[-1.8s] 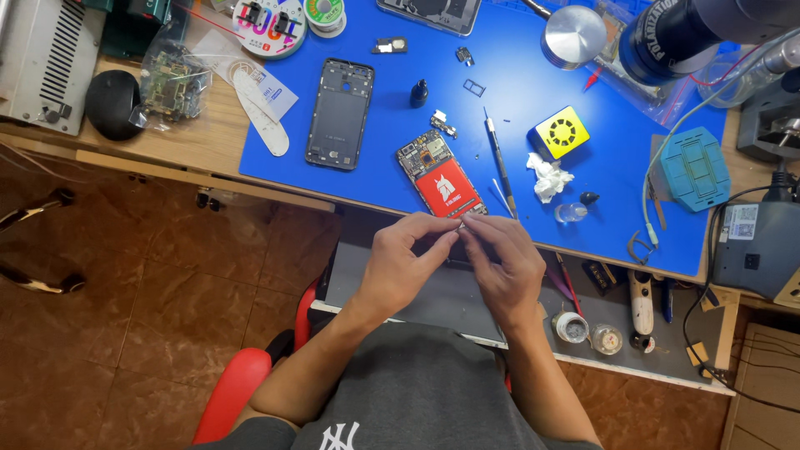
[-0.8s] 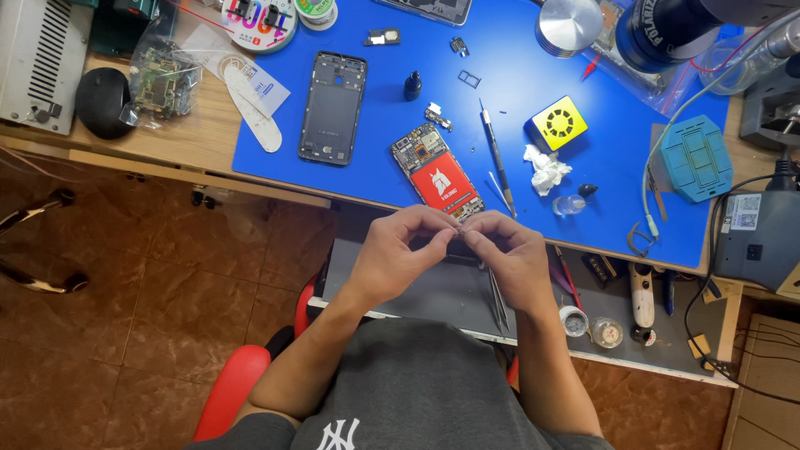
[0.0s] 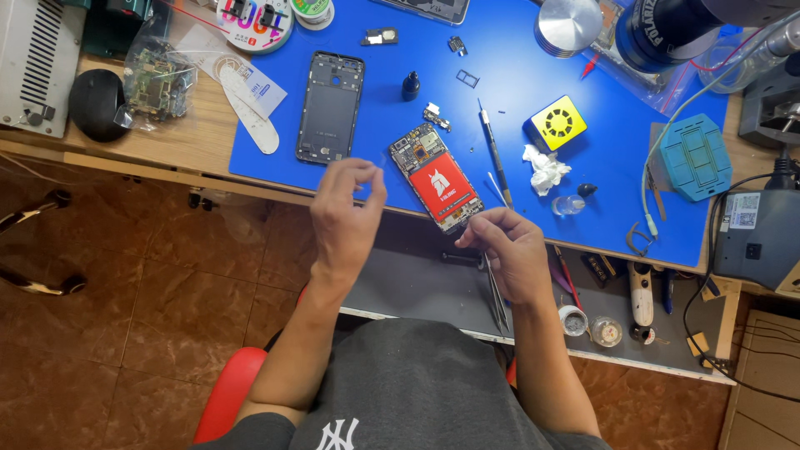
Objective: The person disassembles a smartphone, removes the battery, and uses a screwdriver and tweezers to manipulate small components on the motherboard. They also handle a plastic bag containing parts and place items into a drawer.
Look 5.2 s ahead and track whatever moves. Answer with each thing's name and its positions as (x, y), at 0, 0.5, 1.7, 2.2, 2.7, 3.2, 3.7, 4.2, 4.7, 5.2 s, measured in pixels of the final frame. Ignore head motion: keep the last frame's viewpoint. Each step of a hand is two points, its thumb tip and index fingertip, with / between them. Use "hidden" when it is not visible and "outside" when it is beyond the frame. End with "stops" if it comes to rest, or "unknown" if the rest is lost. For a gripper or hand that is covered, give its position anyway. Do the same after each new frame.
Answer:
small silver flex strip: (409, 188) (380, 164) stops
left hand: (375, 172)/(375, 175) (382, 176)/(381, 172) (467, 234)/(467, 220) (460, 234)/(460, 223) (461, 240)/(465, 235) (464, 243)/(464, 238) (474, 247)/(474, 245) (511, 258)/(511, 257) (524, 253)/(526, 250) (630, 333)/(637, 331)
right hand: (475, 219)/(473, 221) (482, 211)/(484, 211) (476, 231)/(476, 228) (484, 228)/(484, 221) (467, 241)/(466, 241) (467, 237)/(466, 240) (476, 243)/(474, 247) (510, 254)/(506, 245) (606, 253)/(607, 251) (671, 290)/(681, 284)

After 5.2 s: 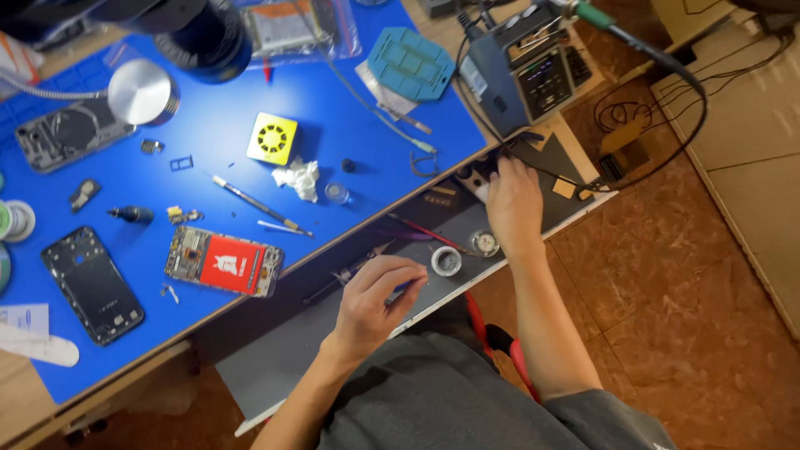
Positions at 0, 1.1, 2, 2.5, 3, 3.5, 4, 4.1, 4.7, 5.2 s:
blue-handled cutting pliers: hidden (398, 258) (230, 337) (236, 337) (251, 335) (275, 357) (260, 365) stops
long metal tweezers: (366, 309) (366, 309) (366, 309) (366, 309) (366, 309) (366, 309) (366, 309) (366, 309) (349, 250) (307, 274)
left hand: (424, 277)/(426, 272) (269, 308)/(263, 299) (227, 330)/(208, 329) (234, 332)/(219, 329) (238, 333)/(225, 331) (199, 337)/(194, 331) (169, 348)/(166, 343) (168, 349)/(167, 342) (221, 357)/(211, 356) (215, 358)/(201, 356)
right hand: (496, 176)/(500, 165) (436, 265)/(430, 260) (265, 332)/(268, 308) (274, 329)/(277, 309) (291, 322)/(301, 319) (304, 349)/(296, 321) (351, 260)/(370, 267) (359, 266)/(366, 265) (344, 265)/(356, 232) (294, 289)/(308, 264)

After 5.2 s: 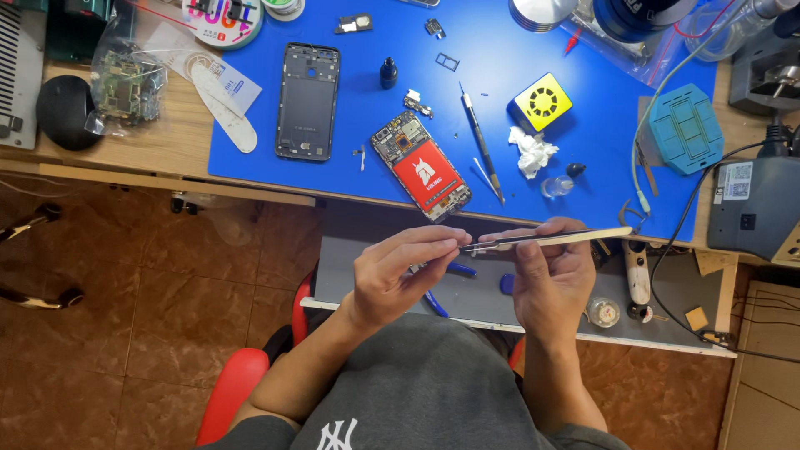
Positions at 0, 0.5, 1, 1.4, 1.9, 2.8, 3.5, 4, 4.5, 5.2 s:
opened smartphone with red battery: (421, 166) (421, 166) (421, 166) (421, 166) (421, 166) (410, 169) (394, 192) (402, 199) (422, 202) (450, 194)
long metal tweezers: (548, 239) (547, 234) (546, 233) (547, 233) (571, 221) (565, 221) (539, 230) (500, 250) (526, 243) (546, 220)
left hand: (461, 253)/(463, 245) (462, 245)/(465, 236) (461, 243)/(464, 235) (457, 243)/(461, 232) (407, 229)/(392, 218) (401, 192)/(396, 171) (393, 224)/(391, 172) (406, 225)/(399, 182) (429, 228)/(418, 193) (459, 215)/(449, 185)
right hand: (528, 242)/(543, 229) (522, 236)/(540, 227) (523, 234)/(540, 227) (524, 232)/(542, 227) (544, 209)/(564, 212) (530, 209)/(551, 210) (511, 212)/(527, 216) (485, 234)/(482, 232) (499, 224)/(509, 223) (513, 211)/(520, 208)

